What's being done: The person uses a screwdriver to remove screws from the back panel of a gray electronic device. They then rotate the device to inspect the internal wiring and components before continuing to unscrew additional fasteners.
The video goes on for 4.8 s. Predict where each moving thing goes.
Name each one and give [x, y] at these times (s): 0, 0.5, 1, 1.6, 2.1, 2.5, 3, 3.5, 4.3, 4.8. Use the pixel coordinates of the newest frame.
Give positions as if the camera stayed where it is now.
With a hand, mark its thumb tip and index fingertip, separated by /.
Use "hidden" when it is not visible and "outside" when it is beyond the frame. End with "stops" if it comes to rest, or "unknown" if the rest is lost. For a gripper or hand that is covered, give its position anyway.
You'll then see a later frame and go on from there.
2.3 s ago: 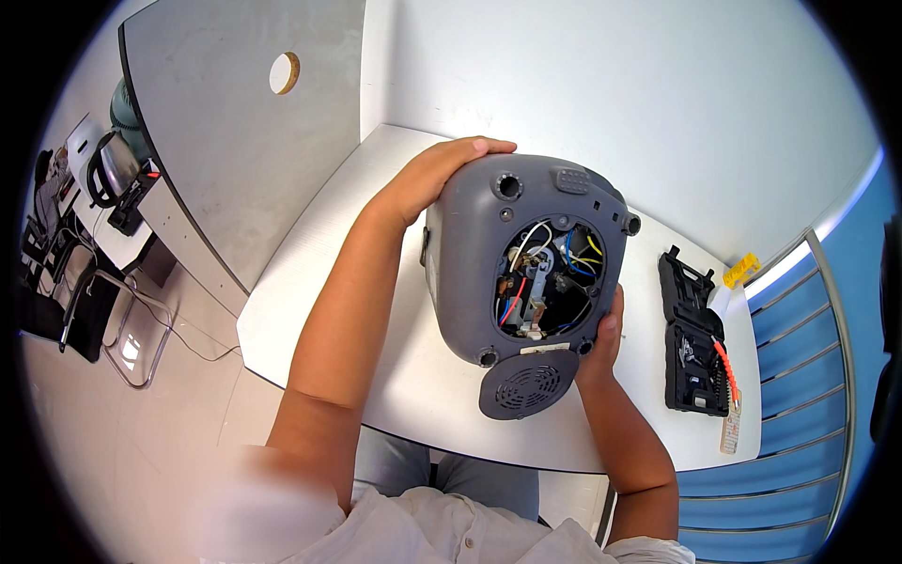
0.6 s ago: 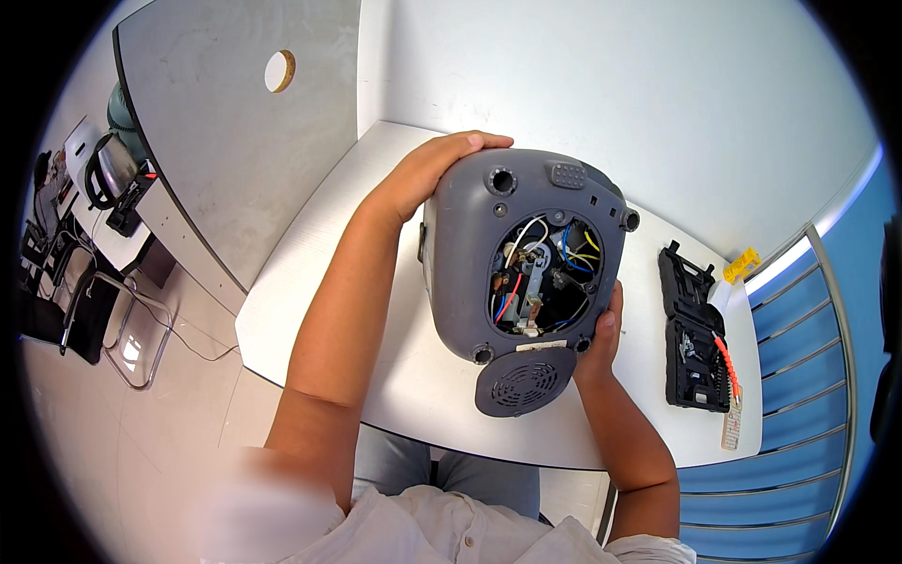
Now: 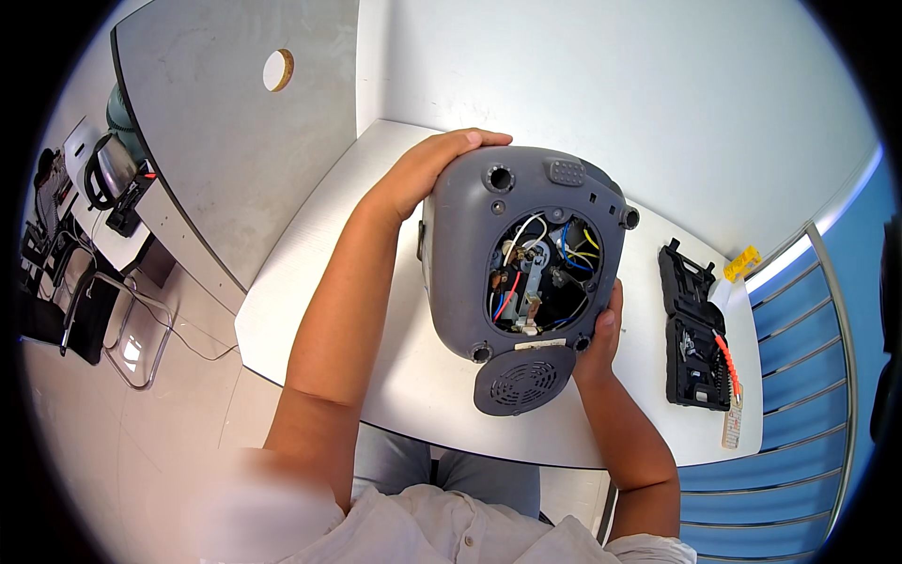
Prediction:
gray rice cooker: [521, 254] [525, 257] [526, 261] [525, 260] [523, 262] [526, 262] [524, 262] [514, 278] [492, 286] [491, 290]
left hand: [478, 131]/[505, 144] [465, 128]/[524, 126] [495, 151]/[533, 149] [497, 151]/[535, 150] unknown
right hand: [612, 310]/[590, 268] [613, 314]/[589, 271] [609, 315]/[589, 275] [609, 315]/[590, 274] [614, 314]/[589, 271] [613, 314]/[588, 272] [611, 315]/[588, 272] [558, 369]/[580, 290] [534, 363]/[572, 289] [536, 366]/[574, 289]

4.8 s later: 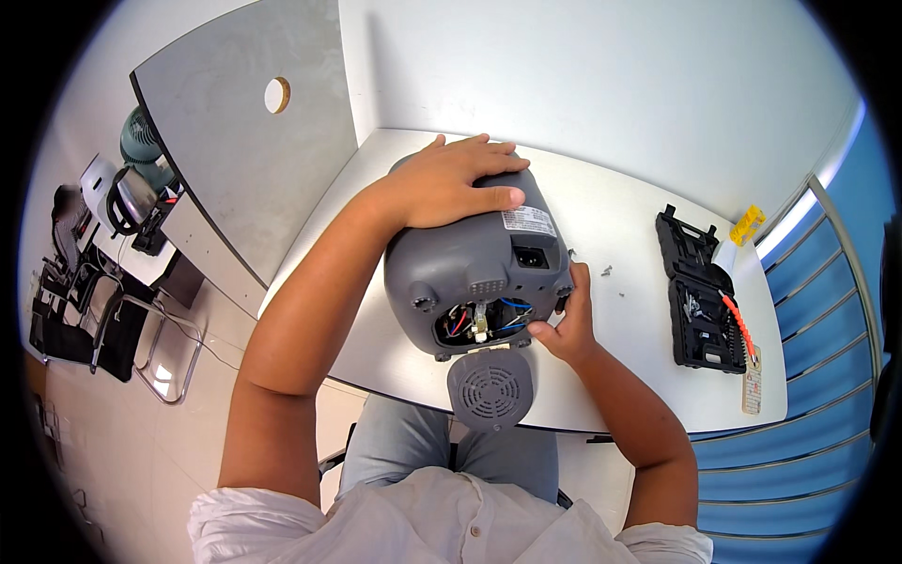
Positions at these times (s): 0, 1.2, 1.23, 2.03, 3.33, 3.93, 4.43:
black-handled screwdriver: [562, 300] hidden hidden hidden [574, 254] [565, 290] [564, 291]
left hand: [517, 200]/[517, 162] [538, 151]/[546, 129] [538, 151]/[545, 129] [535, 140]/[530, 127] [532, 139]/[531, 121] [524, 102]/[555, 117] [507, 90]/[543, 109]
right hand: [526, 326]/[560, 254] [532, 326]/[563, 252] [532, 326]/[563, 251] [532, 326]/[561, 251] [534, 321]/[562, 252] [538, 311]/[563, 250] [535, 309]/[561, 248]

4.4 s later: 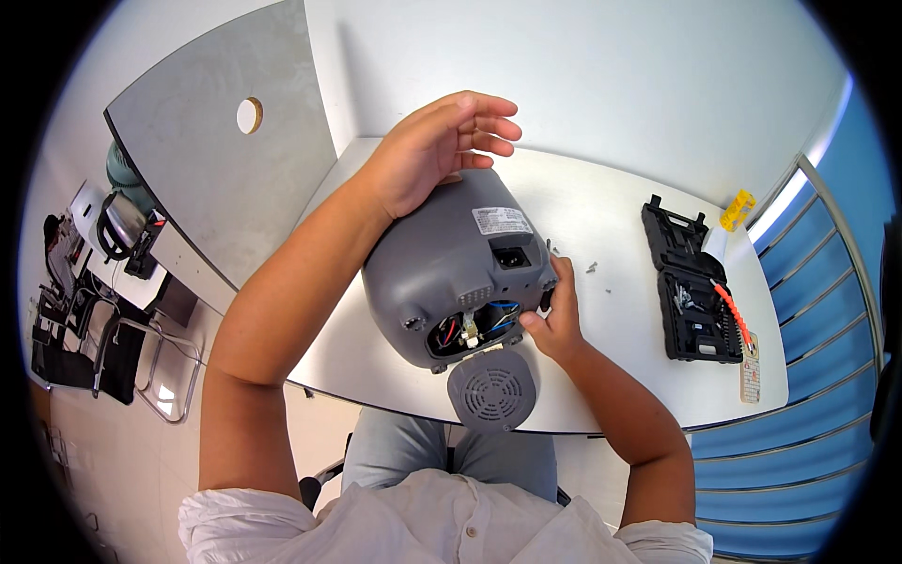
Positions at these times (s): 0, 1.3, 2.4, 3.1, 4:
left hand: [470, 95]/[511, 111] [534, 233]/[533, 213] [547, 281]/[545, 256] [542, 190]/[553, 120] [409, 326]/[434, 236]

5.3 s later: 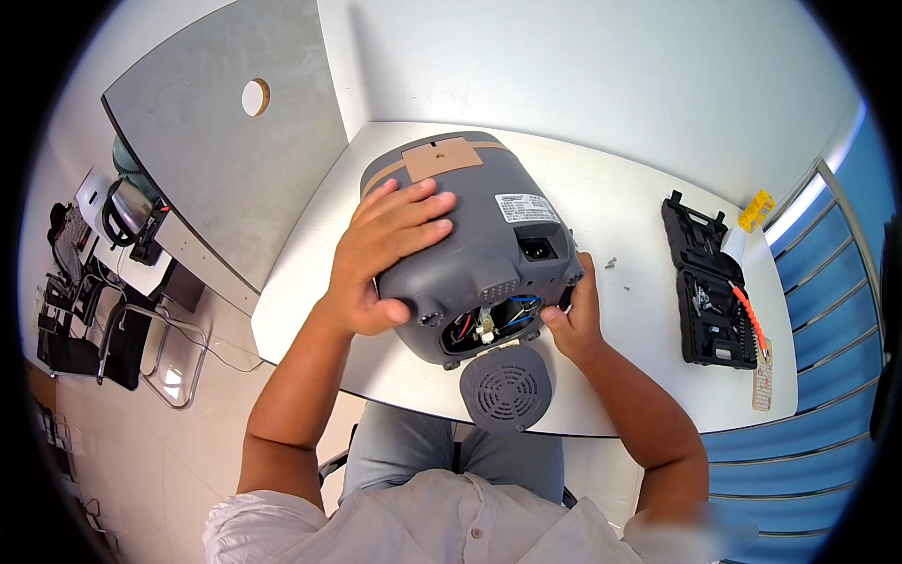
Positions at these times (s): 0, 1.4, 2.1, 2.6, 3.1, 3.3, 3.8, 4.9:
gray rice cooker: [471, 248] [470, 248] [463, 250] [463, 246] [472, 231] [465, 207] [466, 192] [478, 179]
black-handled screwdriver: [568, 292] [567, 293] [567, 277] [561, 248] [574, 248] [579, 246] [562, 263] [568, 254]
left hand: [390, 307]/[435, 214] [402, 161]/[420, 127] [391, 342]/[348, 243] [402, 335]/[355, 233] [389, 282]/[382, 200] [354, 226]/[388, 196] [362, 175]/[411, 148] [402, 172]/[425, 162]
right hand: [540, 309]/[558, 246] [540, 310]/[559, 246] [551, 300]/[560, 243] [545, 266]/[538, 255] [560, 258]/[551, 242] [566, 254]/[556, 236] [550, 274]/[548, 241] [555, 276]/[559, 224]

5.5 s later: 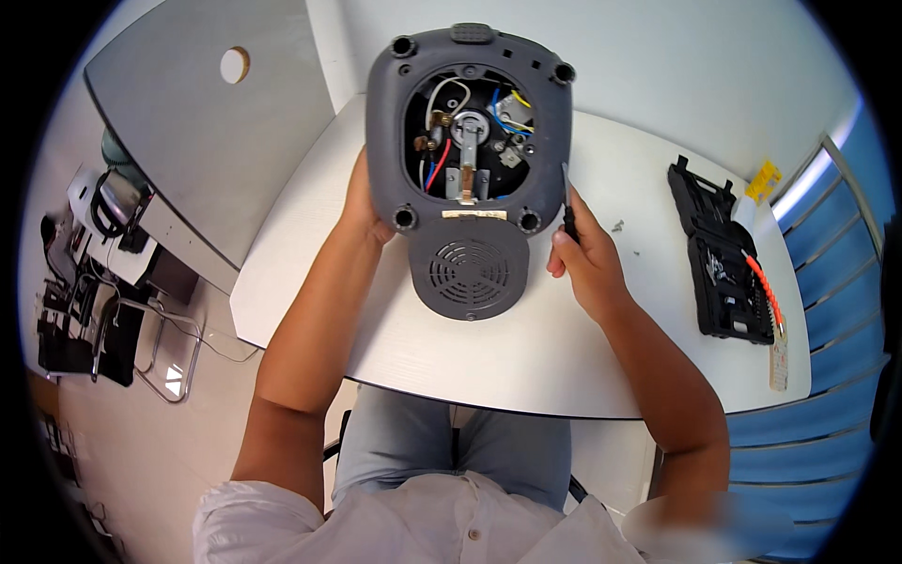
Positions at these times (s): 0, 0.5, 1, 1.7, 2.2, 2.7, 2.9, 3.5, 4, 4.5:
gray rice cooker: [468, 131] [488, 134] [476, 132] [467, 140] [472, 138] [465, 144] [465, 146] [469, 142] [477, 149] [470, 136]
black-handled screwdriver: [569, 216] [581, 220] [577, 215] [574, 225] [578, 223] [578, 224] [574, 228] [600, 206] [602, 203] [592, 206]
left hand: [396, 126]/[427, 126] [386, 126]/[416, 134] [380, 123]/[420, 126] [376, 118]/[423, 125] [376, 132]/[401, 151] [343, 132]/[363, 89] [355, 76]/[389, 27] [437, 45]/[451, 40] [450, 59]/[458, 35] [437, 54]/[454, 33]
right hand: [558, 239]/[561, 178] [571, 231]/[567, 185] [570, 222]/[566, 179] [567, 240]/[569, 176] [569, 237]/[570, 180] [568, 239]/[572, 180] [562, 241]/[570, 181] [587, 220]/[593, 186] [596, 222]/[595, 196] [588, 225]/[586, 194]

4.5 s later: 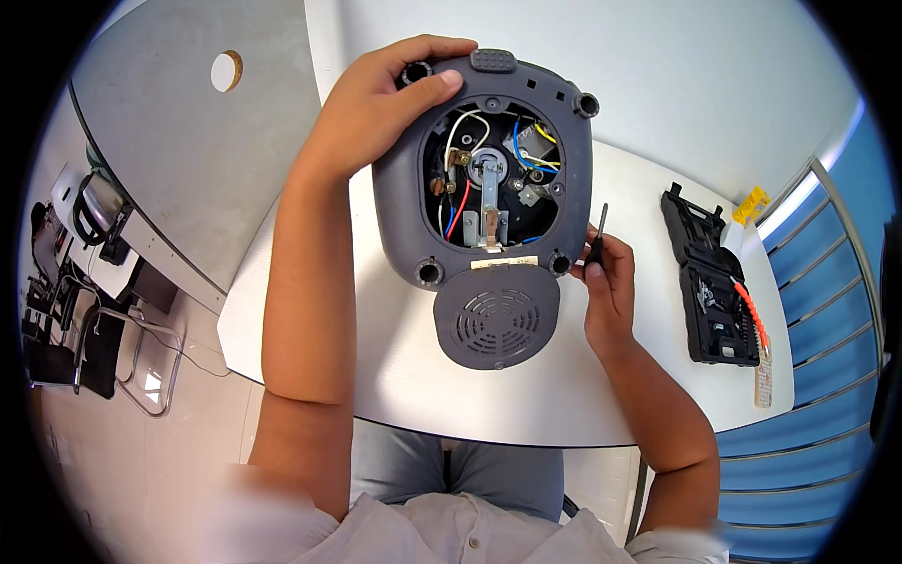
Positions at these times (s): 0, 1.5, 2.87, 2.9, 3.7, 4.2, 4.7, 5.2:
gray rice cooker: [483, 171] [493, 194] [497, 204] [497, 205] [500, 204] [504, 204] [505, 205] [494, 200]
black-handled screwdriver: [598, 244] [594, 262] [610, 203] [610, 204] [607, 207] [605, 207] [625, 204] [615, 193]
left hand: [459, 81]/[475, 57] [470, 110]/[482, 67] [514, 122]/[508, 75] [514, 121]/[508, 75] [509, 119]/[505, 73] [508, 120]/[505, 75] [506, 124]/[502, 73] [499, 125]/[520, 73]
right hand: [594, 263]/[592, 231] [590, 277]/[591, 251] [643, 219]/[643, 214] [641, 218]/[640, 213] [638, 225]/[633, 214] [631, 222]/[631, 205] [633, 208]/[647, 188] [627, 188]/[669, 219]

